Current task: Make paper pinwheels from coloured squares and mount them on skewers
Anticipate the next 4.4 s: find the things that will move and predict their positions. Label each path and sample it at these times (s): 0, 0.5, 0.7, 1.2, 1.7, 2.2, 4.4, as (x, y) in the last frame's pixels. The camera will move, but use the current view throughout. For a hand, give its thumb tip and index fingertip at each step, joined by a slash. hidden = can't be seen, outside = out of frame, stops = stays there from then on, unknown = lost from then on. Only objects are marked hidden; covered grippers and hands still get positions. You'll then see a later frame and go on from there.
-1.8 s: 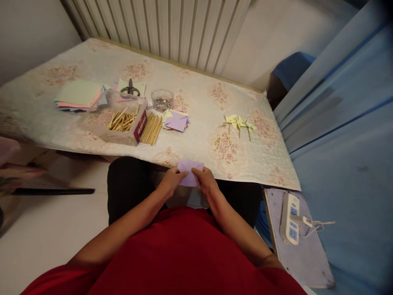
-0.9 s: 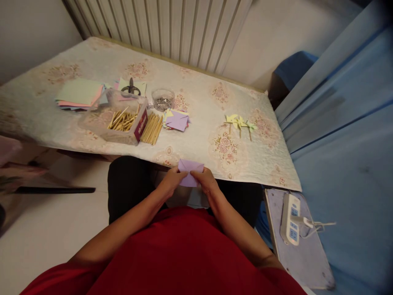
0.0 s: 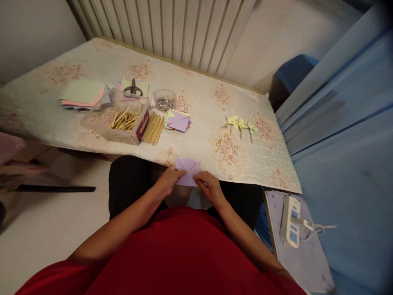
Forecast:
purple paper pinwheel: (188, 172) (189, 172) (189, 171) (189, 170) (189, 171) (188, 171) (192, 179)
left hand: (188, 172)/(189, 169) (190, 175)/(191, 172) (190, 175)/(191, 173) (190, 174)/(190, 174) (192, 173)/(192, 172) (189, 174)/(190, 173) (190, 183)/(191, 181)

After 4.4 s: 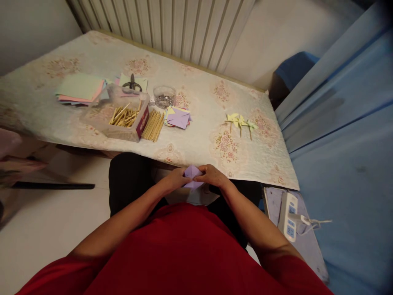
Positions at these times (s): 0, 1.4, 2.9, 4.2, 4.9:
purple paper pinwheel: (193, 176) (189, 169) stops
left hand: (191, 180)/(191, 178) (190, 170)/(190, 166) (188, 172)/(188, 171) stops
right hand: (194, 180)/(192, 179) (190, 169)/(189, 170) (193, 182)/(186, 180) (191, 173)/(192, 176) (190, 173)/(192, 176)

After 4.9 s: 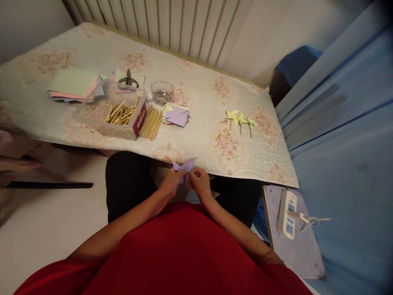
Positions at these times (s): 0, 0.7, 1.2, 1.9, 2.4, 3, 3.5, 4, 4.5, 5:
purple paper pinwheel: (185, 169) (185, 169) (188, 173) (188, 179) (190, 180) (188, 170) (188, 170) (187, 170) stops
left hand: (189, 171)/(187, 172) (187, 171)/(186, 172) (187, 175)/(186, 175) (188, 182)/(189, 182) (191, 180)/(191, 180) (189, 171)/(190, 168) (190, 173)/(190, 167) (189, 173)/(190, 168) stops
right hand: (189, 172)/(191, 175) (189, 172)/(190, 176) (210, 161)/(209, 162) (191, 180)/(192, 184) (191, 179)/(191, 182) (192, 171)/(192, 174) (190, 170)/(191, 174) (190, 171)/(190, 174) (188, 171)/(189, 175) (195, 167)/(194, 171)

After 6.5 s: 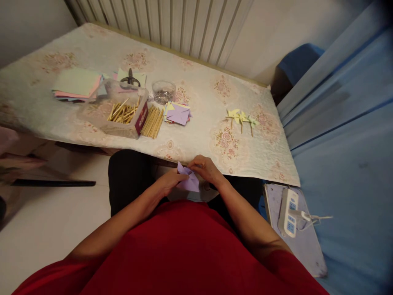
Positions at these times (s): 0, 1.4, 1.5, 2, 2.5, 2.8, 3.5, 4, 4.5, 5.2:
right hand: (190, 167)/(187, 169) (189, 173)/(184, 174) (189, 174)/(183, 174) (190, 174)/(183, 174) (190, 173)/(183, 173) (190, 174)/(183, 173) (190, 175)/(185, 173) (190, 176)/(184, 174) (192, 176)/(183, 173) (200, 175)/(197, 175)

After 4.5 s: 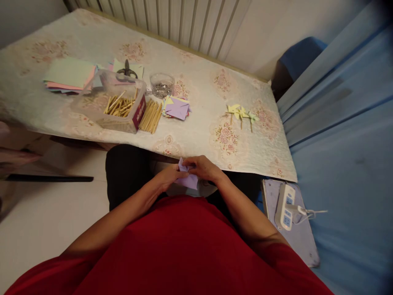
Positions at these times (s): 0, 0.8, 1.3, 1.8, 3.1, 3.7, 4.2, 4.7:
purple paper pinwheel: (188, 175) (185, 168) stops
right hand: (190, 171)/(182, 168) (199, 170)/(196, 170) (193, 175)/(188, 172) (190, 173)/(188, 176) (190, 170)/(190, 166) (189, 169)/(191, 172) stops

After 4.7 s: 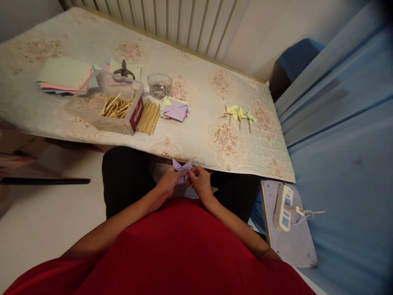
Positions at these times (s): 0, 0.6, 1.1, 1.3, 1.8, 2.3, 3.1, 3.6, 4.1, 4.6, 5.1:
purple paper pinwheel: (184, 170) (183, 170) (182, 166) (182, 163) (183, 145) (185, 127) (181, 124) (177, 121) (180, 122) (180, 121) (181, 119)
left hand: (189, 171)/(188, 173) (188, 173)/(188, 173) (184, 168)/(185, 168) (184, 165)/(182, 168) (185, 146)/(187, 145) (186, 128)/(190, 126) (183, 124)/(184, 123) (181, 122)/(180, 121) (180, 124)/(182, 122) (181, 122)/(183, 121) (182, 119)/(183, 119)
right hand: (188, 171)/(191, 175) (188, 171)/(191, 175) (210, 164)/(209, 167) (212, 161)/(211, 164) (207, 149)/(205, 149) (205, 149)/(204, 150) (156, 85)/(154, 88) (158, 92)/(157, 94) (157, 78)/(154, 79) (198, 123)/(201, 124) (199, 141)/(197, 145)

